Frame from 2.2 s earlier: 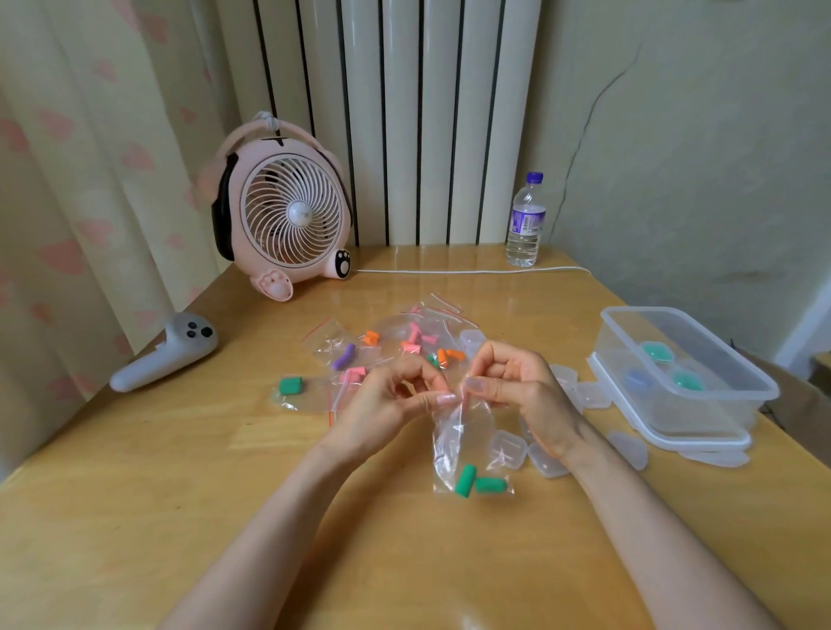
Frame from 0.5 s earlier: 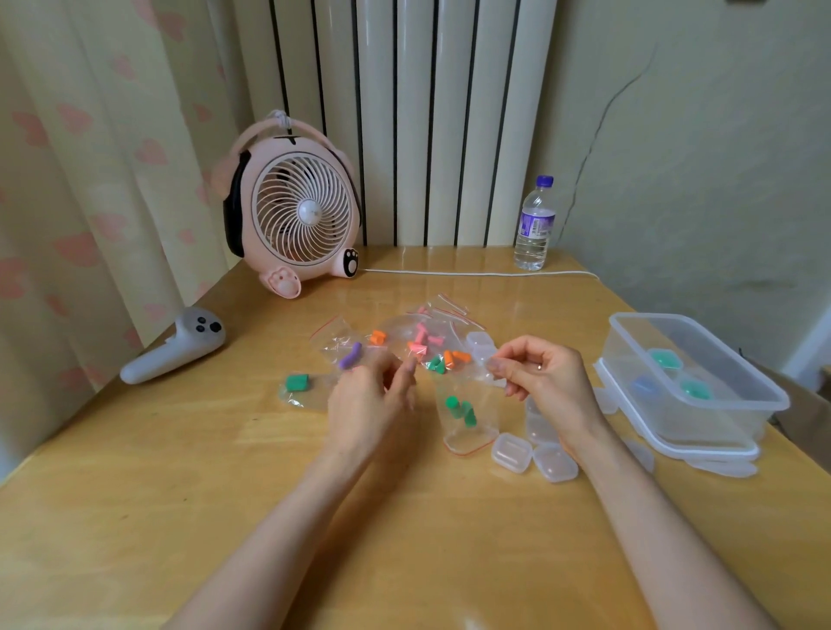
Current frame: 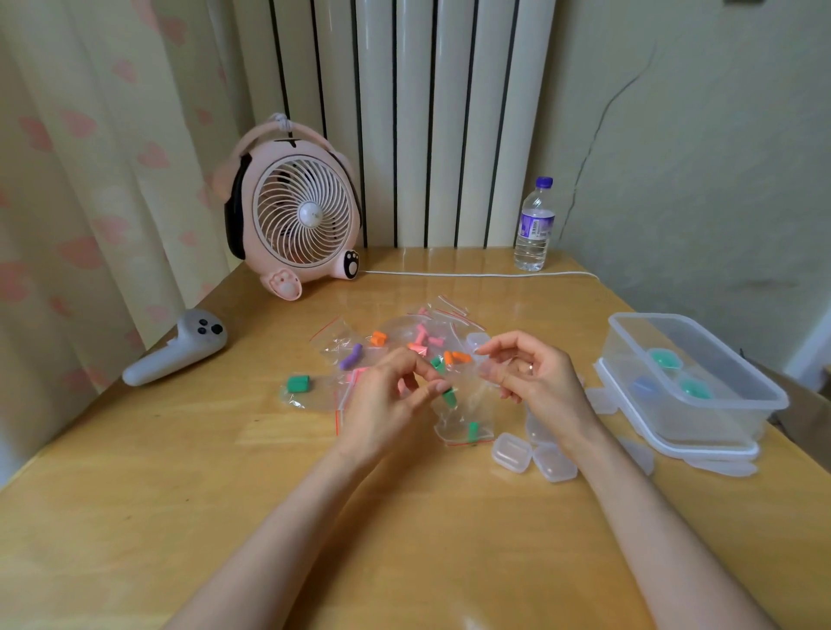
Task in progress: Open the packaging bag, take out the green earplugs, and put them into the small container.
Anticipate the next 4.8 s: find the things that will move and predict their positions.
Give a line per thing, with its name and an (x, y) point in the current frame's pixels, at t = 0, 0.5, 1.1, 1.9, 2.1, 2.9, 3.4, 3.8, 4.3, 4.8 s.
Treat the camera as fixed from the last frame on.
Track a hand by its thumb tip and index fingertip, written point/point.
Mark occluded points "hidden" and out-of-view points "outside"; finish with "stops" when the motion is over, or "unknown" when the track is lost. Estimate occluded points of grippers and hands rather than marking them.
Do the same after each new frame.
clear zip bag for green earplugs: (464, 407) (456, 401) (385, 352) (373, 388) (373, 388) hidden hidden hidden hidden hidden
green foam earplug: (473, 430) (459, 432) (459, 432) (459, 432) (459, 432) (455, 430) (462, 376) (452, 392) stops
green foam earplug: (449, 397) (454, 416) (437, 439) (437, 439) (437, 439) (435, 436) (464, 385) (452, 396) stops
small clear plastic case: (512, 452) (512, 452) (512, 452) (459, 387) (454, 389) (428, 371) (440, 395) (437, 390) stops
left hand: (447, 384)/(435, 390) (461, 395)/(445, 390) (393, 354)/(361, 336) (473, 419)/(460, 371) (473, 409)/(451, 375) (436, 384)/(399, 361) (454, 415)/(419, 379) (464, 412)/(420, 375) (462, 409)/(423, 374) (458, 401)/(420, 373)
right hand: (475, 368)/(481, 359) (476, 370)/(482, 369) (468, 422)/(477, 394) (445, 403)/(452, 375) (451, 392)/(448, 370) (433, 444)/(439, 430) (467, 395)/(474, 387) (459, 402)/(456, 393) (454, 398)/(457, 394) (449, 403)/(457, 401)

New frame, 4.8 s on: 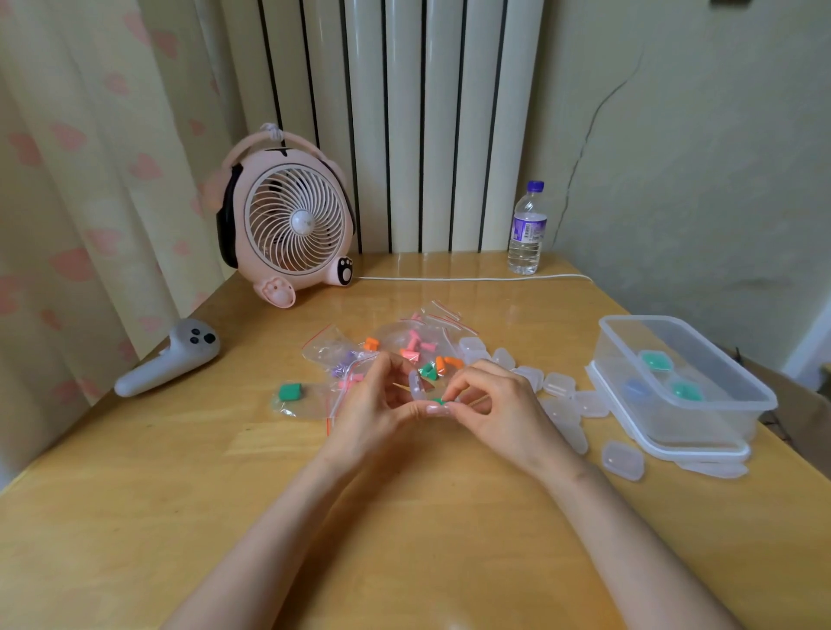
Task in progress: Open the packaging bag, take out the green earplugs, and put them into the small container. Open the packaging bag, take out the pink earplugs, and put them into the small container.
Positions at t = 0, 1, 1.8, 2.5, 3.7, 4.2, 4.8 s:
clear zip bag for green earplugs: hidden (374, 384) (458, 359) outside hidden hidden hidden
green foam earplug: (439, 401) (443, 398) (674, 326) hidden hidden hidden hidden
green foam earplug: (441, 405) (443, 407) (671, 336) hidden hidden hidden hidden
small clear plastic case: (427, 395) (443, 400) (668, 330) (670, 378) stops
left hand: (447, 407)/(410, 380) (366, 357)/(345, 346) (435, 340)/(435, 341) (712, 466)/(727, 470) outside/(830, 504) (557, 448)/(564, 432) (390, 386)/(372, 389)
right hand: (439, 409)/(447, 407) (451, 403)/(451, 376) (678, 334)/(684, 319) outside outside (628, 412)/(622, 410) (462, 398)/(454, 399)

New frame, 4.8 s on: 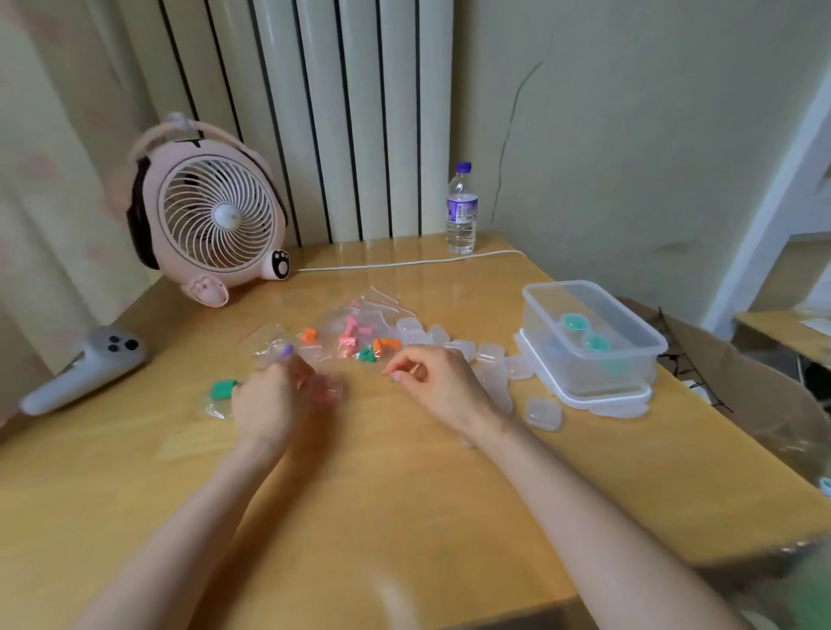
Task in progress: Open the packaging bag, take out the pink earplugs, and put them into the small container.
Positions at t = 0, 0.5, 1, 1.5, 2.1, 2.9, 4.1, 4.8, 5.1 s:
clear zip bag for pink earplugs: (316, 392) (382, 376) (389, 418) (390, 430) (381, 436) (365, 450) (365, 412) (367, 382) (367, 384)
pink foam earplug: (325, 388) (364, 377) (369, 432) (382, 451) (367, 449) (337, 459) (343, 431) (348, 381) (346, 391)
pink foam earplug: (327, 396) (371, 364) (388, 444) (406, 452) (395, 453) (361, 476) (372, 436) (388, 368) (388, 369)
left hand: (325, 372)/(308, 377) (345, 357)/(350, 343) (375, 385)/(368, 366) (381, 397)/(370, 381) (395, 392)/(381, 381) (383, 384)/(376, 395) (345, 356)/(333, 379) (337, 381)/(337, 405) (337, 373)/(337, 399)
right hand: (394, 374)/(386, 376) (400, 360)/(400, 353) (397, 389)/(389, 354) (394, 393)/(388, 373) (391, 406)/(393, 392) (382, 408)/(383, 398) (384, 405)/(382, 372) (406, 367)/(403, 366) (402, 362)/(402, 367)

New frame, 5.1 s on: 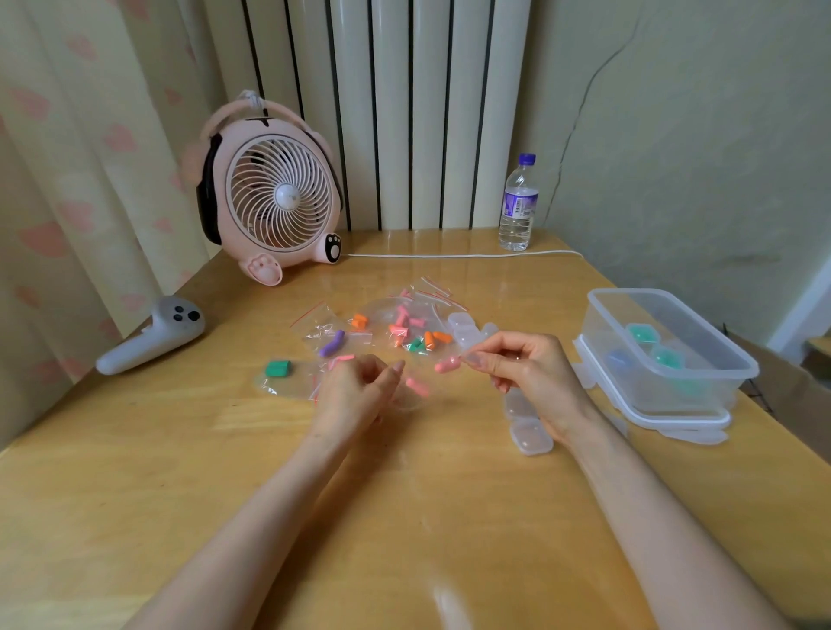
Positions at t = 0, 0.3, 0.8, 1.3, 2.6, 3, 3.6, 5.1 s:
clear zip bag for pink earplugs: (426, 379) (434, 386) (432, 402) (435, 385) hidden hidden hidden hidden
pink foam earplug: (417, 387) (431, 411) (425, 422) (425, 422) (425, 422) (425, 422) (425, 422) (451, 370)
pink foam earplug: (447, 365) (445, 360) (444, 371) (432, 408) hidden hidden (415, 388) (443, 358)
small clear plastic case: (521, 404) (521, 404) (521, 404) (521, 404) (451, 381) (437, 379) (393, 355) (410, 369)
left hand: (392, 364)/(392, 390) (402, 330)/(413, 353) (431, 364)/(415, 375) (439, 373)/(431, 345) (462, 407)/(455, 365) (451, 399)/(433, 367) (412, 376)/(386, 350) (429, 385)/(416, 352)
right hand: (464, 360)/(464, 365) (467, 356)/(469, 361) (459, 357)/(461, 358) (465, 351)/(468, 353) (455, 372)/(455, 347) (442, 397)/(446, 344) (421, 412)/(420, 372) (448, 377)/(452, 372)

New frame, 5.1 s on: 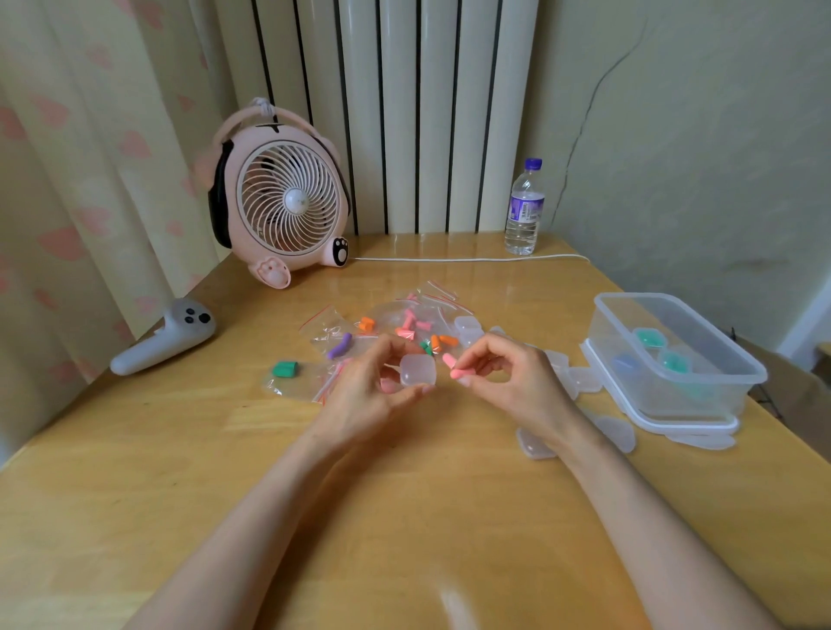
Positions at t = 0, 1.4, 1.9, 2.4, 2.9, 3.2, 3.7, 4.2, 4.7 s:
pink foam earplug: (458, 373) (441, 393) (443, 387) (445, 392) (449, 403) (445, 396) (442, 386) (454, 385) (517, 386)
pink foam earplug: (449, 361) (437, 390) (436, 382) (439, 388) (442, 395) (442, 389) (440, 374) (454, 371) (514, 372)
small clear plastic case: (417, 372) (427, 381) (425, 378) (431, 382) (435, 388) (434, 385) (441, 381) (455, 376) (513, 375)
left hand: (436, 388)/(423, 356) (442, 399)/(425, 363) (443, 390)/(420, 359) (447, 400)/(428, 363) (455, 406)/(436, 368) (450, 406)/(436, 366) (447, 384)/(438, 351) (404, 384)/(398, 375) (437, 368)/(433, 368)
right hand: (455, 380)/(459, 375) (434, 395)/(431, 386) (433, 392)/(445, 384) (443, 382)/(448, 380) (445, 388)/(451, 391) (450, 372)/(449, 374) (444, 384)/(459, 361) (456, 381)/(452, 365) (519, 377)/(506, 363)

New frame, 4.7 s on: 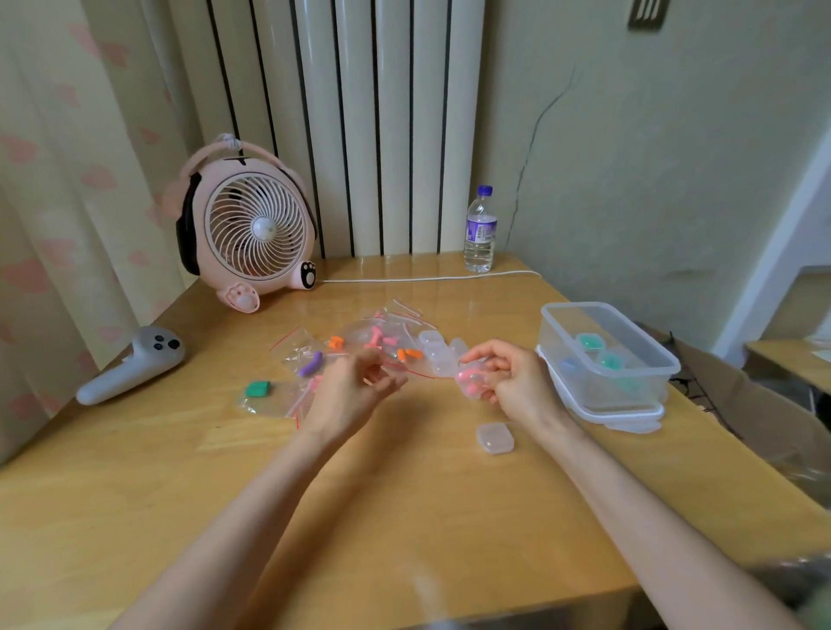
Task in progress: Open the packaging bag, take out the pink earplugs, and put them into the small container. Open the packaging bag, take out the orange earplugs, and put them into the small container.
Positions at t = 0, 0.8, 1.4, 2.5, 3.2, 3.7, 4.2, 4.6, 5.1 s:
small clear plastic case: (473, 381) (543, 381) (597, 381) stops
clear zip bag with orange earplugs: (409, 352) (409, 352) (409, 352) (409, 352) (409, 352) (406, 356) (399, 327) (396, 349) (410, 407)
left hand: (402, 377)/(399, 377) (613, 391)/(617, 392) (791, 490)/(784, 488) (671, 447)/(663, 435) (390, 371)/(387, 361) (391, 363)/(390, 360) (376, 340)/(371, 349) (376, 349)/(378, 356) (396, 364)/(402, 373)
right hand: (477, 381)/(464, 369) (663, 404)/(664, 401) outside (766, 418)/(746, 408) (423, 364)/(421, 358) (409, 366)/(411, 359) (418, 335)/(424, 333) (419, 336)/(419, 325) (411, 363)/(413, 354)

